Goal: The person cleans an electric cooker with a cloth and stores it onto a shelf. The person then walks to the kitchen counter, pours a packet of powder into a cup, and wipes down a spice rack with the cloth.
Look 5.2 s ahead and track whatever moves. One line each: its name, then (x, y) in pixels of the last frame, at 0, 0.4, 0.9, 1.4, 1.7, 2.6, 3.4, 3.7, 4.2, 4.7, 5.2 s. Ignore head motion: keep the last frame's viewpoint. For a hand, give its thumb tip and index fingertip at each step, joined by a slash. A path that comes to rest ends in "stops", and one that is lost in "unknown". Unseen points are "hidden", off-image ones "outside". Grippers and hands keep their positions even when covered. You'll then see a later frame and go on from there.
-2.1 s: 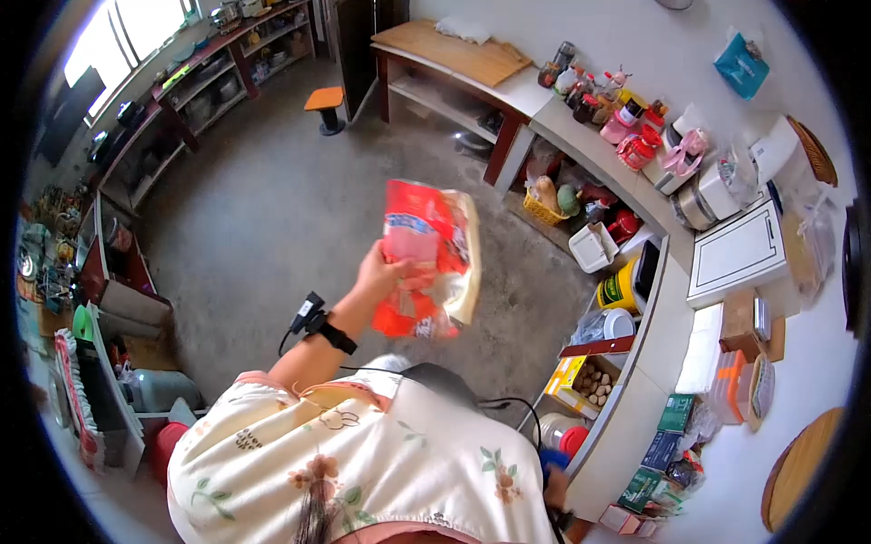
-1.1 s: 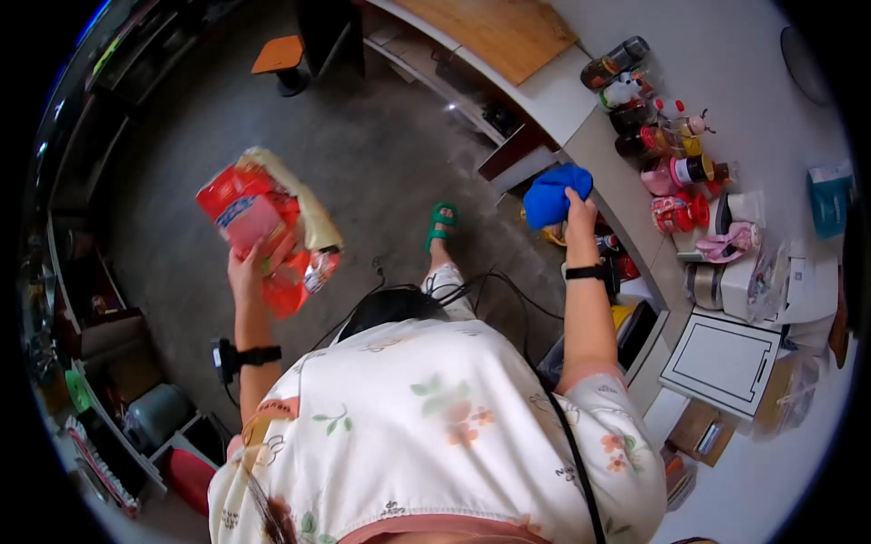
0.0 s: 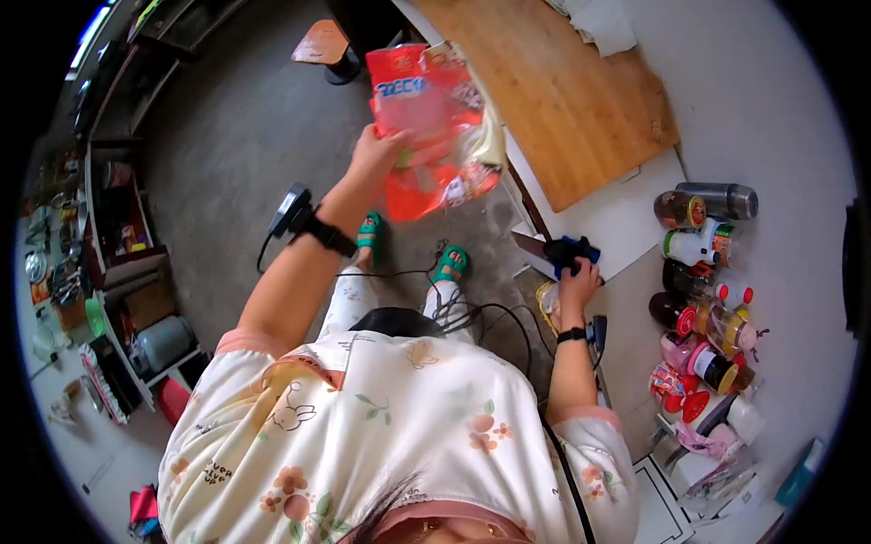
red plastic food bag: (433, 129) (517, 37) (545, 24) stops
blue and dark gray cloth: (570, 253) (499, 262) (434, 105) (446, 90) (455, 96) (504, 185) (475, 140) (519, 166) (514, 178) (482, 177) (428, 201)
black electric cooker with cord: (554, 172) (554, 172) (554, 172) (554, 172) (554, 172) (525, 146) (509, 147) (516, 154) (491, 151) (444, 155) (375, 162)
left hand: (412, 131)/(400, 128) (473, 17)/(472, 12) (398, 101)/(400, 101) (425, 91)/(426, 88) (436, 90)/(439, 85) (456, 114)/(461, 121) (447, 120)/(446, 122) (445, 121)/(448, 121) (425, 123)/(427, 122) (378, 132)/(385, 128) (287, 150)/(302, 141)
right hand: (570, 270)/(579, 260) (503, 264)/(512, 258) (438, 116)/(443, 107) (449, 94)/(457, 86) (451, 106)/(458, 98) (501, 187)/(517, 186) (471, 148)/(480, 146) (521, 161)/(534, 163) (522, 167)/(523, 158) (487, 162)/(493, 157) (444, 185)/(439, 172)

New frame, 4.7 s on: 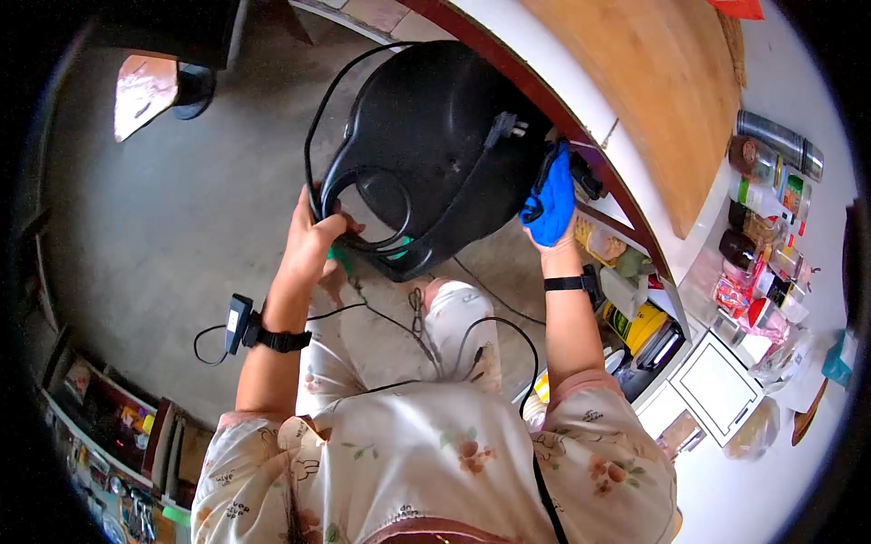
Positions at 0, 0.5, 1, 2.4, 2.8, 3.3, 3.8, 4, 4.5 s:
blue and dark gray cloth: (550, 197) (541, 338) (746, 360) (814, 256) (813, 177) (797, 108) (801, 98) (795, 207) (788, 255)
black electric cooker with cord: (435, 152) (390, 323) (759, 320) (751, 164) (751, 164) (750, 162) (755, 157) (745, 159) (754, 160)
left hand: (337, 222)/(339, 197) (267, 469)/(256, 419) (606, 520)/(629, 447) unknown
right hand: (555, 172)/(547, 148) (559, 303)/(526, 265) (777, 340)/(771, 295) (829, 260)/(817, 235) (821, 177)/(819, 161) (795, 132)/(809, 108) (794, 133)/(805, 109) (785, 240)/(804, 209) (776, 297)/(794, 265)

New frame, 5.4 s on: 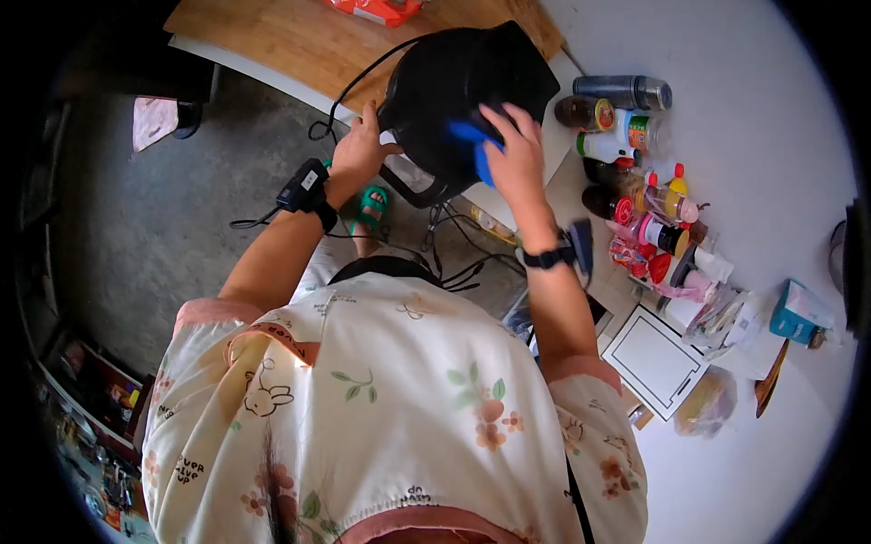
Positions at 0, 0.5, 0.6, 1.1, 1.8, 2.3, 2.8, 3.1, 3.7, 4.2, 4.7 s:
blue and dark gray cloth: (479, 146) (500, 168) (499, 160) (502, 141) (533, 88) (535, 89) (526, 67) (473, 79) (518, 122) (521, 128) (528, 129)
right hand: (489, 146)/(483, 115) (500, 186)/(493, 161) (509, 160)/(511, 132) (511, 142)/(515, 120) (531, 77)/(554, 61) (539, 77)/(553, 61) (529, 57)/(536, 35) (430, 79)/(424, 53) (529, 107)/(548, 88) (532, 112)/(544, 95) (542, 113)/(550, 92)

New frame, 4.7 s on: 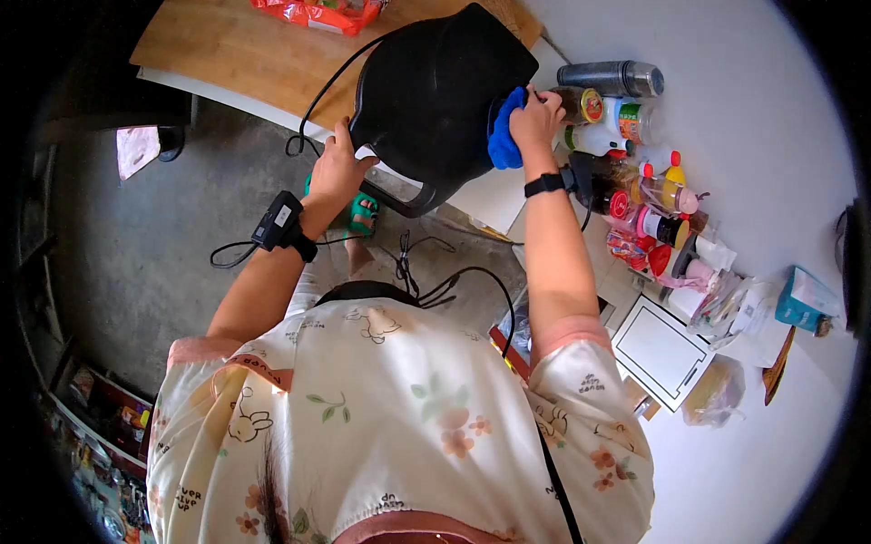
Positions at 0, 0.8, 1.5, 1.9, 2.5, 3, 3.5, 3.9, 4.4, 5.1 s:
blue and dark gray cloth: (508, 129) (510, 154) (550, 158) (470, 56) (470, 112) (460, 9) (445, 57) (422, 114) (444, 172) (440, 161)
left hand: (372, 162)/(344, 120) (365, 152)/(347, 119) stops
right hand: (522, 110)/(529, 87) (532, 140)/(540, 125) (582, 156)/(575, 145) (451, 73)/(470, 63) (407, 109)/(428, 92) (414, 13)/(441, 15) (387, 66)/(410, 48) (364, 171)/(371, 140) (439, 224)/(437, 198) (430, 196)/(434, 174)

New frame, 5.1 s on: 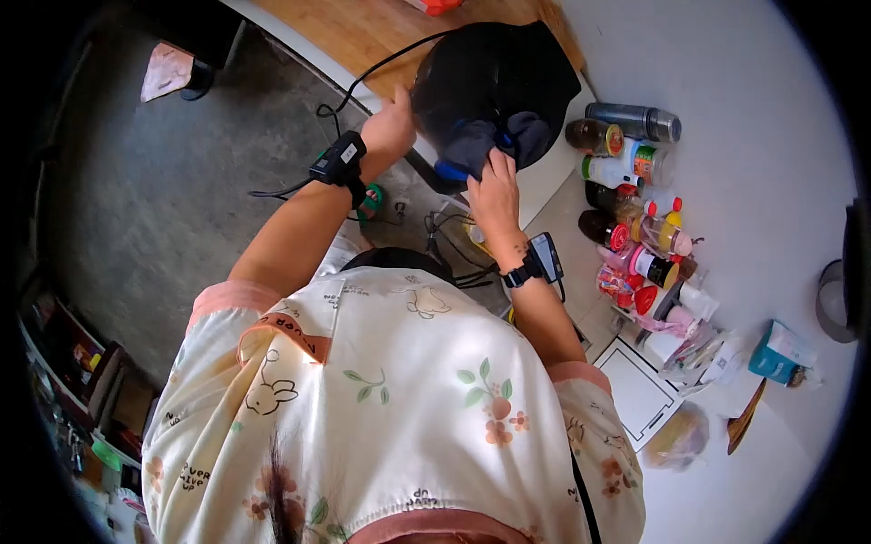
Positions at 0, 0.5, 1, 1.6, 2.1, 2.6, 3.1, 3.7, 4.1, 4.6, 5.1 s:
blue and dark gray cloth: (487, 146) (488, 129) (504, 175) (550, 154) (498, 189) (407, 201) (353, 144) (365, 107) (432, 98) (469, 60) (424, 56)
black electric cooker with cord: (490, 102) (491, 101) (493, 101) (499, 106) (499, 115) (356, 110) stops
left hand: (410, 119)/(398, 92) (405, 120)/(398, 87) (413, 116)/(400, 89) (421, 118)/(412, 92) (441, 111)/(428, 89) (318, 146)/(317, 135) (308, 144)/(311, 126) (314, 77)/(312, 69) (313, 62)/(311, 55) stops
right hand: (470, 176)/(479, 157) (448, 128)/(448, 112) (500, 194)/(501, 185) (550, 156)/(547, 151) (493, 193)/(502, 187) (402, 206)/(410, 198) (367, 135)/(371, 126) (357, 99)/(374, 88) (430, 67)/(448, 67) (462, 41)/(476, 41) (431, 16)/(442, 11)

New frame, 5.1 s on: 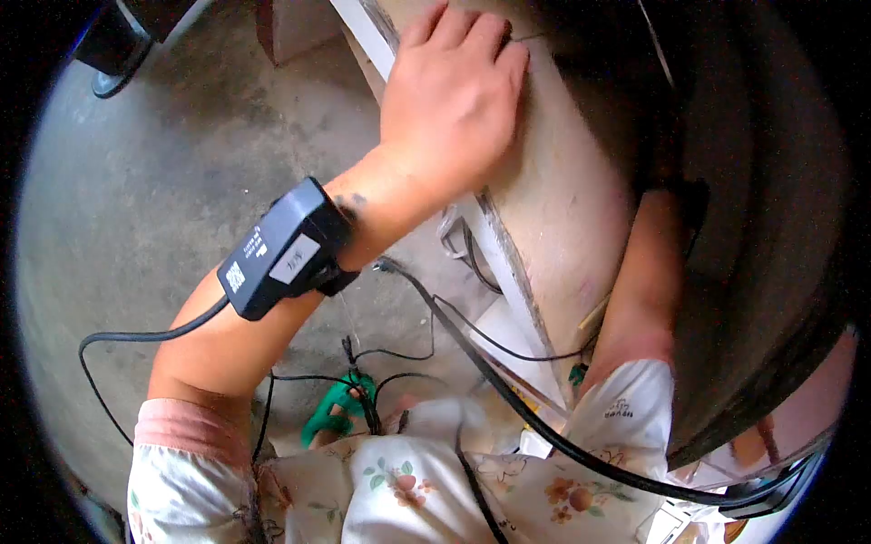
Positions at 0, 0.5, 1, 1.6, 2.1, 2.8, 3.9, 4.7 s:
blue and dark gray cloth: (631, 182) (604, 150) (542, 337) (627, 249) (611, 200) outside (528, 411) (557, 490)
left hand: (515, 70)/(511, 47) (521, 71)/(516, 43) (501, 45)/outside (483, 57)/(485, 23) (482, 37)/(485, 1) outside (368, 231)/(400, 215) (516, 433)/(504, 396)
right hand: (651, 107)/(658, 104) (606, 134)/(601, 100) (595, 329)/(598, 297) (648, 193)/(651, 192) (613, 117)/(614, 112) (400, 8)/outside (550, 422)/(562, 404) (587, 487)/(598, 475)

